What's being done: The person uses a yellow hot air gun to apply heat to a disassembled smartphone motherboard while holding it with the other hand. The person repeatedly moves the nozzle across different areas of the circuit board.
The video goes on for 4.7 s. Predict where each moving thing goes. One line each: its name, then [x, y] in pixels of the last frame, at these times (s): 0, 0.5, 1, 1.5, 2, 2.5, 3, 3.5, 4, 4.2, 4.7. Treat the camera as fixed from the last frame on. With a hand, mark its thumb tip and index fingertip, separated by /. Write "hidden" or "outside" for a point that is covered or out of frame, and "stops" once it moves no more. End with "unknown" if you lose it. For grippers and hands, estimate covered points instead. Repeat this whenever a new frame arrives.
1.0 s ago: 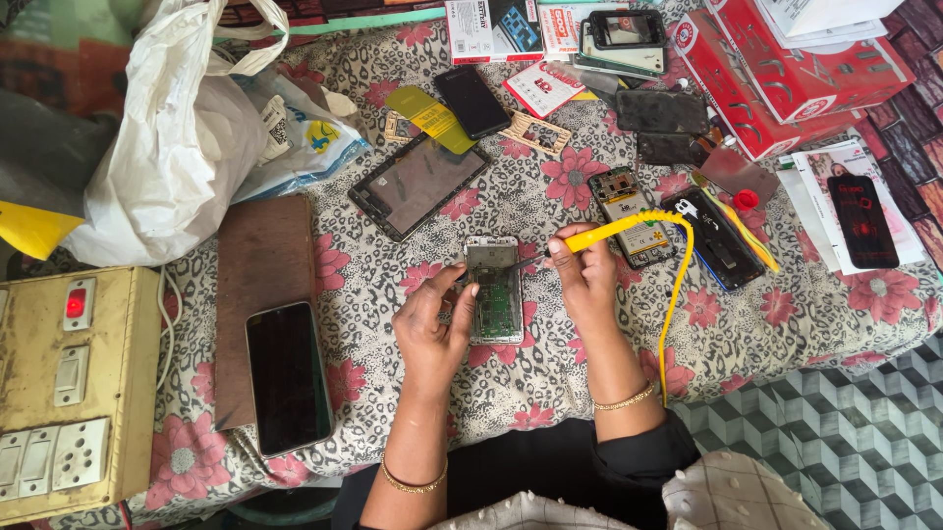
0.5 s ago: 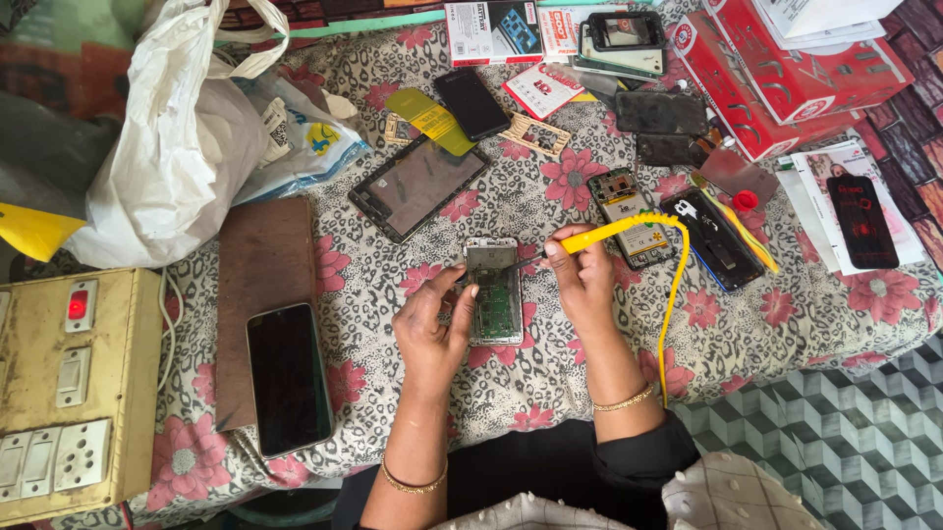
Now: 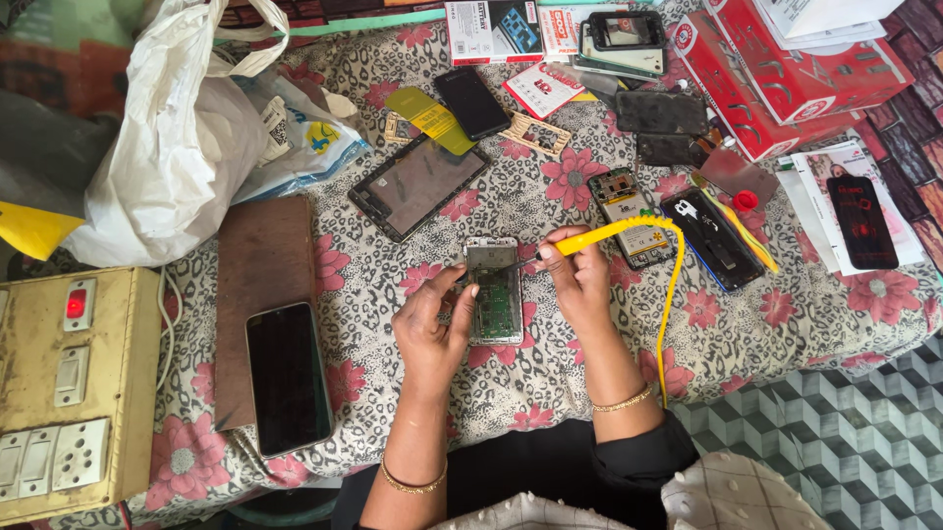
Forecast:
yellow soldering iron: [588, 238] [585, 240] [587, 240] [585, 240] [581, 241] [572, 246] [571, 244] [567, 247] stops
right hand: [545, 250]/[552, 240] [542, 251]/[548, 243] [544, 251]/[549, 243] [542, 254]/[549, 245] [537, 256]/[544, 247] [530, 261]/[534, 249] stops

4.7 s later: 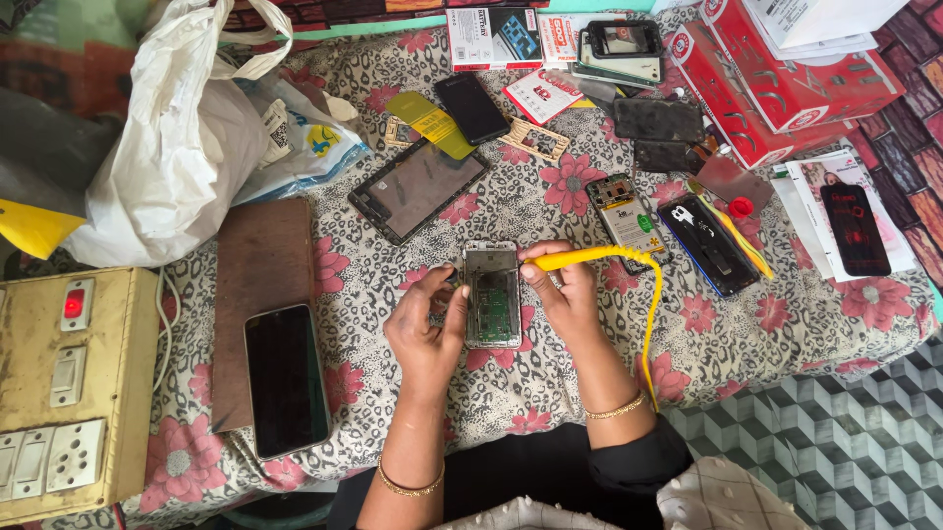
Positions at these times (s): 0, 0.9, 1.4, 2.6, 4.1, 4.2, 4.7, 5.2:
yellow soldering iron: [564, 259] [559, 262] [568, 262] [561, 262] [592, 250] stops
small black and green screwdriver: [451, 290] [454, 288] [454, 288] [454, 289] [456, 291] [456, 292] [464, 287] [431, 305]
left hand: [463, 288]/[447, 272] [467, 289]/[448, 272] [466, 289]/[449, 270] [466, 291]/[451, 272] [467, 291]/[454, 277] [468, 292]/[454, 278] [479, 298]/[458, 274] [417, 286]/[408, 261]
right hand: [527, 266]/[531, 255] [519, 271]/[526, 260] [527, 270]/[533, 262] [519, 270]/[527, 259] [548, 253]/[559, 252] stops

